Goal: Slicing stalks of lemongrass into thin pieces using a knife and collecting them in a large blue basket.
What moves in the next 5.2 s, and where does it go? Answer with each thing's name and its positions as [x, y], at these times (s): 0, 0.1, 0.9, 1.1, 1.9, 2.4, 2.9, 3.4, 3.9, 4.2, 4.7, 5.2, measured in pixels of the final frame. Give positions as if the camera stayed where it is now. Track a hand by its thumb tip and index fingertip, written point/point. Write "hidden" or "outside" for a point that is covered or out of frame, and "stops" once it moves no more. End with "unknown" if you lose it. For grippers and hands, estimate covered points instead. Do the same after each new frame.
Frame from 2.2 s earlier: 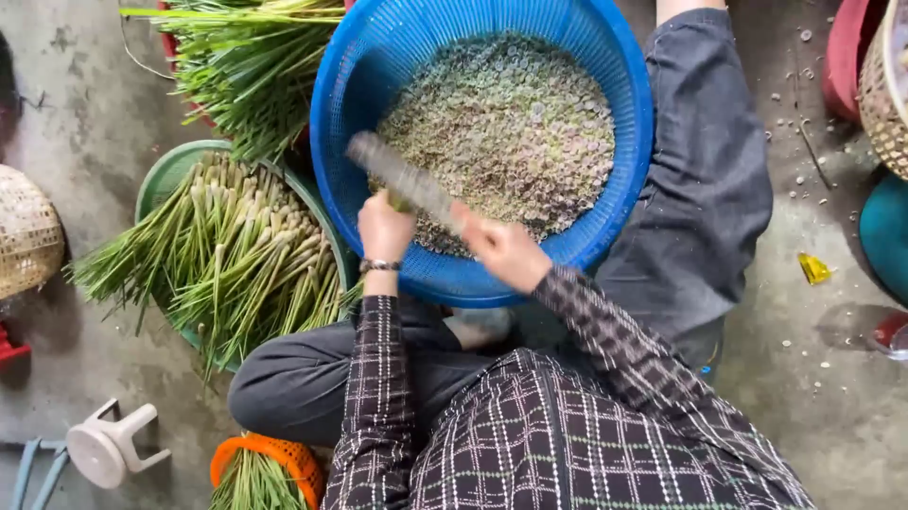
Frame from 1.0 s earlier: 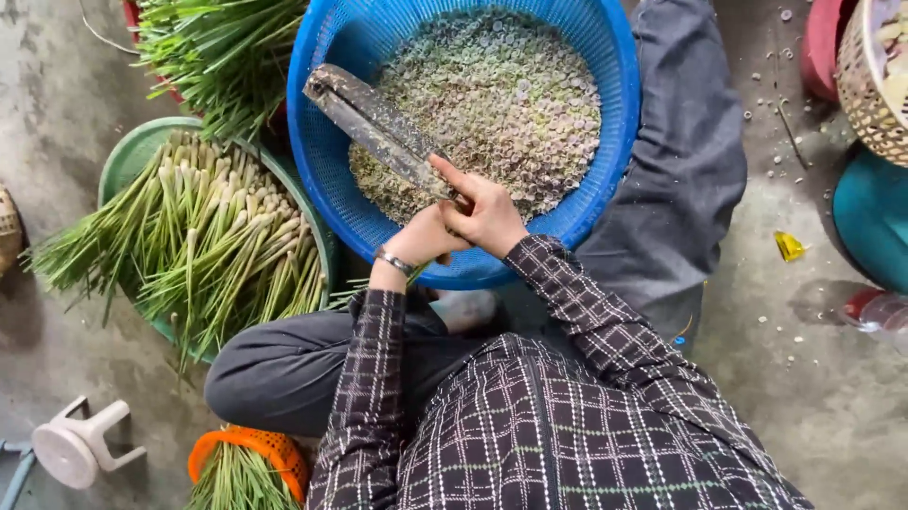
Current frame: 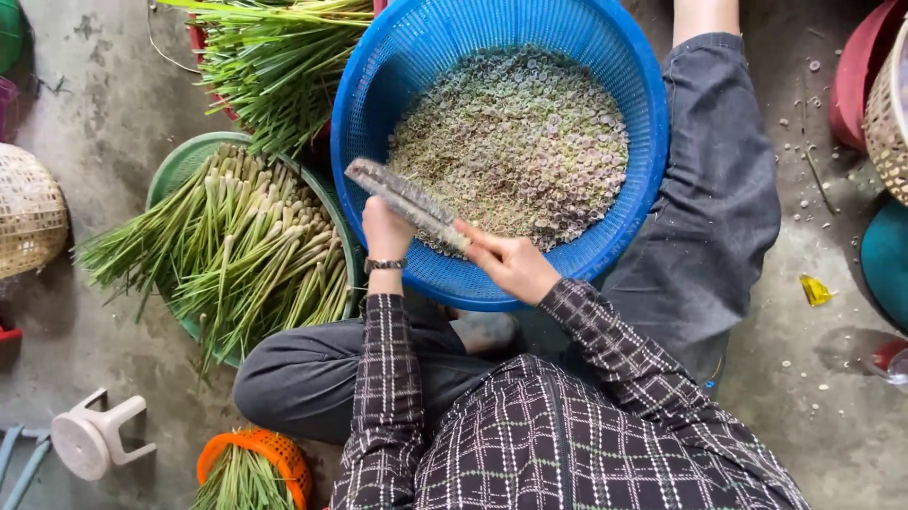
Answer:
red-handled slicing knife: [414, 205] [431, 174] [409, 195] [410, 198] [437, 171] [429, 188] [410, 196] [440, 165] [436, 174] [421, 178] [418, 182] [455, 144]
small bundle of lemongrass stalks: [386, 238] [415, 243] [385, 230] [387, 231] [405, 227] [404, 229] [386, 235] [401, 240] [394, 227] [415, 239] [393, 225] [424, 248]
left hand: [409, 212]/[406, 205] [444, 221]/[445, 208] [411, 211]/[413, 203] [399, 208]/[398, 205] [426, 212]/[425, 213] [427, 213]/[424, 217] [405, 204]/[403, 200] [430, 209]/[433, 201] [415, 209]/[412, 202] [441, 222]/[438, 218] [409, 211]/[407, 204] [450, 227]/[447, 217]
right hand: [471, 245]/[458, 220] [472, 223]/[463, 205] [468, 234]/[459, 228] [463, 242]/[449, 221] [480, 222]/[473, 199] [477, 234]/[464, 212] [465, 248]/[451, 220] [485, 216]/[470, 197] [480, 231]/[472, 211] [473, 227]/[457, 203] [472, 230]/[459, 221] [489, 194]/[480, 182]

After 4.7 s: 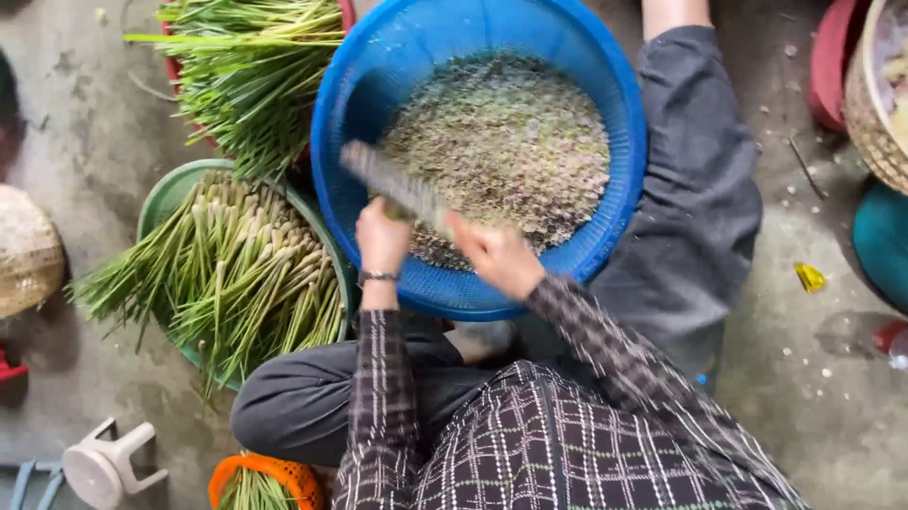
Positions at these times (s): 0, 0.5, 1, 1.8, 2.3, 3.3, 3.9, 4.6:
red-handled slicing knife: [406, 190] [441, 151] [421, 180] [404, 175] [409, 193] [422, 184] [413, 198] [396, 192]
small bundle of lemongrass stalks: [384, 234] [417, 255] [391, 236] [405, 259] [365, 250] [381, 260] [384, 263] [396, 267]
left hand: [400, 219]/[398, 212] [440, 232]/[438, 222] [410, 217]/[416, 215] [437, 231]/[436, 230] [393, 214]/[397, 212] [417, 232]/[414, 217] [410, 227]/[409, 223] [423, 240]/[422, 239]
right hand: [462, 234]/[449, 226] [477, 198]/[468, 187] [476, 228]/[462, 208] [455, 218]/[443, 203] [465, 244]/[461, 228] [470, 232]/[463, 223] [470, 240]/[451, 219] [453, 231]/[440, 206]

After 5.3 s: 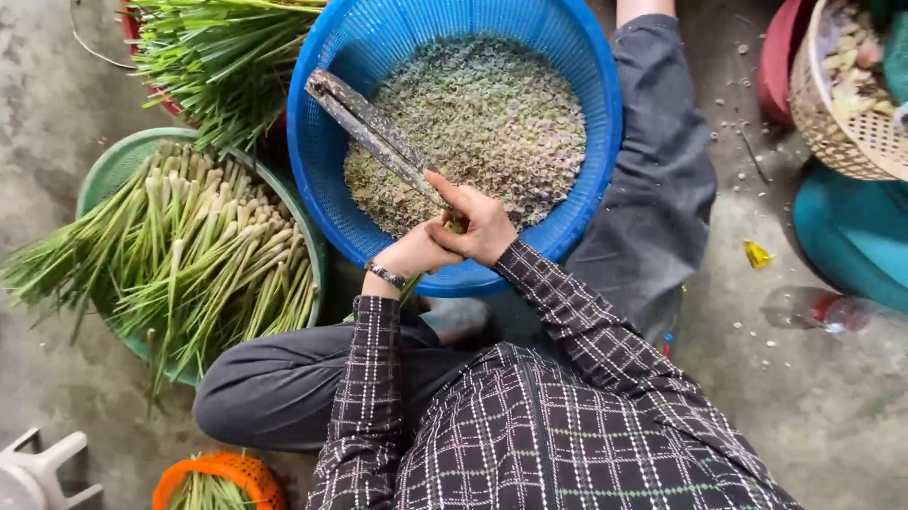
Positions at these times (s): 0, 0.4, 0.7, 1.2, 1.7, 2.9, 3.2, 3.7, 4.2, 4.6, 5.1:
red-handled slicing knife: [383, 142] [437, 120] [440, 135] [423, 182] [405, 174] [411, 158] [405, 176] [423, 153] [448, 164] [433, 202] [433, 202]
small bundle of lemongrass stalks: [426, 255] [406, 265] [398, 240] [392, 242] [404, 259] [404, 253] [389, 260] [411, 254] [406, 237] [422, 245] [366, 283]
left hand: [457, 257]/[463, 232] [451, 229]/[446, 218] [426, 215]/[417, 199] [414, 210]/[414, 197] [438, 227]/[437, 226] [434, 221]/[435, 203] [432, 222]/[420, 222] [451, 222]/[445, 209] [435, 224]/[449, 224] [455, 233]/[457, 200] [385, 251]/[366, 228]
right hand: [427, 229]/[428, 178] [445, 201]/[459, 151] [489, 197]/[478, 174] [478, 234]/[463, 212] [459, 221]/[448, 208] [463, 205]/[455, 193] [465, 223]/[450, 204] [474, 198]/[467, 189] [484, 210]/[486, 193] [450, 215]/[446, 192] [433, 91]/[409, 60]

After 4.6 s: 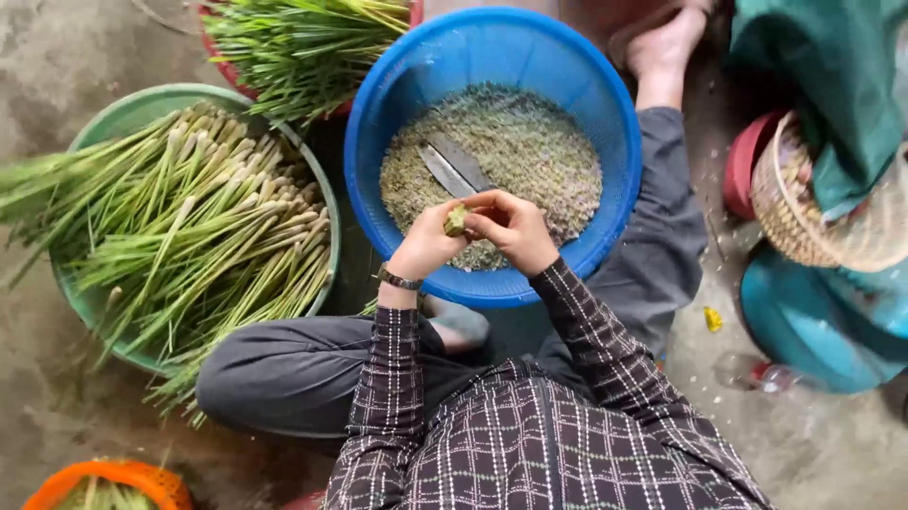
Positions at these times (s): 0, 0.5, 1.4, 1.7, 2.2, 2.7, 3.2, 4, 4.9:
red-handled slicing knife: [463, 174] [463, 174] [463, 174] [463, 174] [463, 174] [439, 194] [448, 185] [441, 185] [440, 160]
small bundle of lemongrass stalks: [433, 244] [377, 266] [304, 276] [368, 280] [357, 262] [366, 237] [377, 238] [366, 236] [387, 257]
left hand: [468, 237]/[473, 209] [404, 237]/[390, 213] [314, 244]/[309, 226] [412, 265]/[412, 235] [402, 242]/[406, 223] [410, 220]/[405, 221] [414, 216]/[408, 212] [404, 212]/[400, 209] [415, 233]/[417, 229]
right hand: [466, 220]/[466, 199] [490, 100]/[478, 68] [363, 47]/[363, 42] [359, 260]/[373, 244] [437, 209]/[434, 219] [475, 245]/[484, 227] [455, 242]/[459, 210] [458, 247]/[452, 225] [457, 222]/[448, 205]

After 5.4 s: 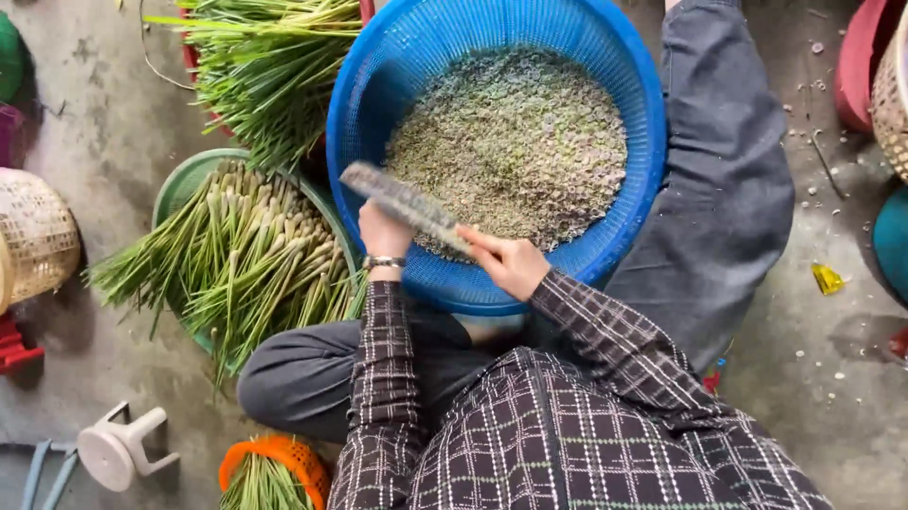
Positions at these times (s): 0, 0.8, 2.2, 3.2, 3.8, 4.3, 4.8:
red-handled slicing knife: [411, 208] [438, 127] [425, 171] [409, 192] [424, 141] [420, 191] [407, 168]
small bundle of lemongrass stalks: [380, 246] [402, 275] [414, 238] [389, 234] [418, 245] [398, 230] [422, 248]
left hand: [428, 214]/[424, 216] [456, 253]/[453, 228] [432, 220]/[434, 209] [401, 209]/[401, 206] [444, 223]/[445, 217] [413, 209]/[420, 209] [446, 228]/[441, 230]
right hand: [473, 251]/[462, 232] [461, 214]/[469, 170] [470, 221]/[456, 210] [461, 242]/[452, 218] [468, 198]/[459, 185] [474, 241]/[464, 223] [457, 216]/[446, 201]

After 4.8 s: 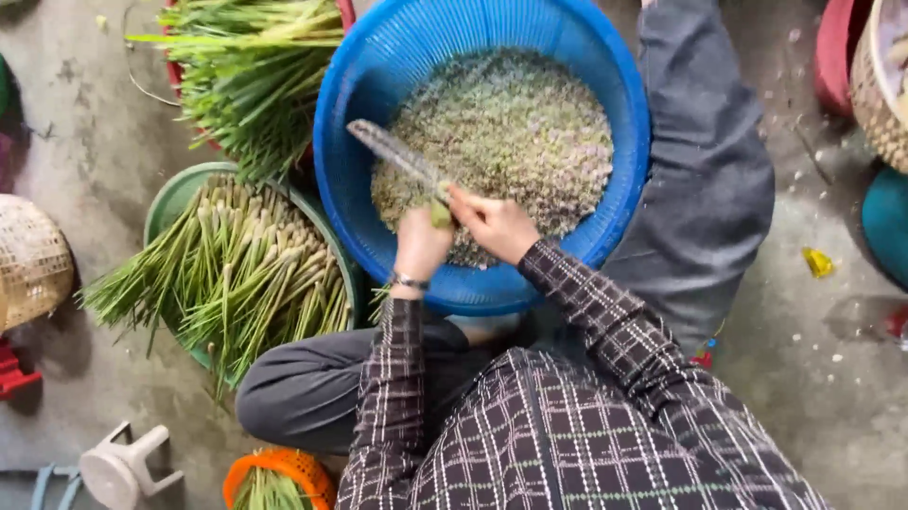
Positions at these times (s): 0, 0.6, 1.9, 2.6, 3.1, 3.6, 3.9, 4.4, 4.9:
red-handled slicing knife: [406, 160] [421, 132] [410, 189] [411, 172] [429, 155] [423, 160] [439, 106] [490, 134] [507, 131]
small bundle of lemongrass stalks: [423, 241] [418, 266] [393, 235] [404, 251] [398, 219] [428, 235] [434, 244] [454, 244] [449, 237]
left hand: [446, 220]/[442, 223] [460, 239]/[456, 232] [407, 209]/[406, 208] [426, 226]/[429, 220] [419, 197]/[419, 199] [460, 220]/[447, 210] [471, 235]/[464, 204] [465, 215]/[472, 208] [415, 204]/[419, 199]
right hand: [456, 207]/[446, 192] [436, 221]/[452, 170] [458, 238]/[450, 218] [463, 218]/[451, 202] [478, 210]/[468, 198] [483, 214]/[472, 190] [448, 215]/[468, 154] [470, 206]/[499, 150] [479, 196]/[509, 141]

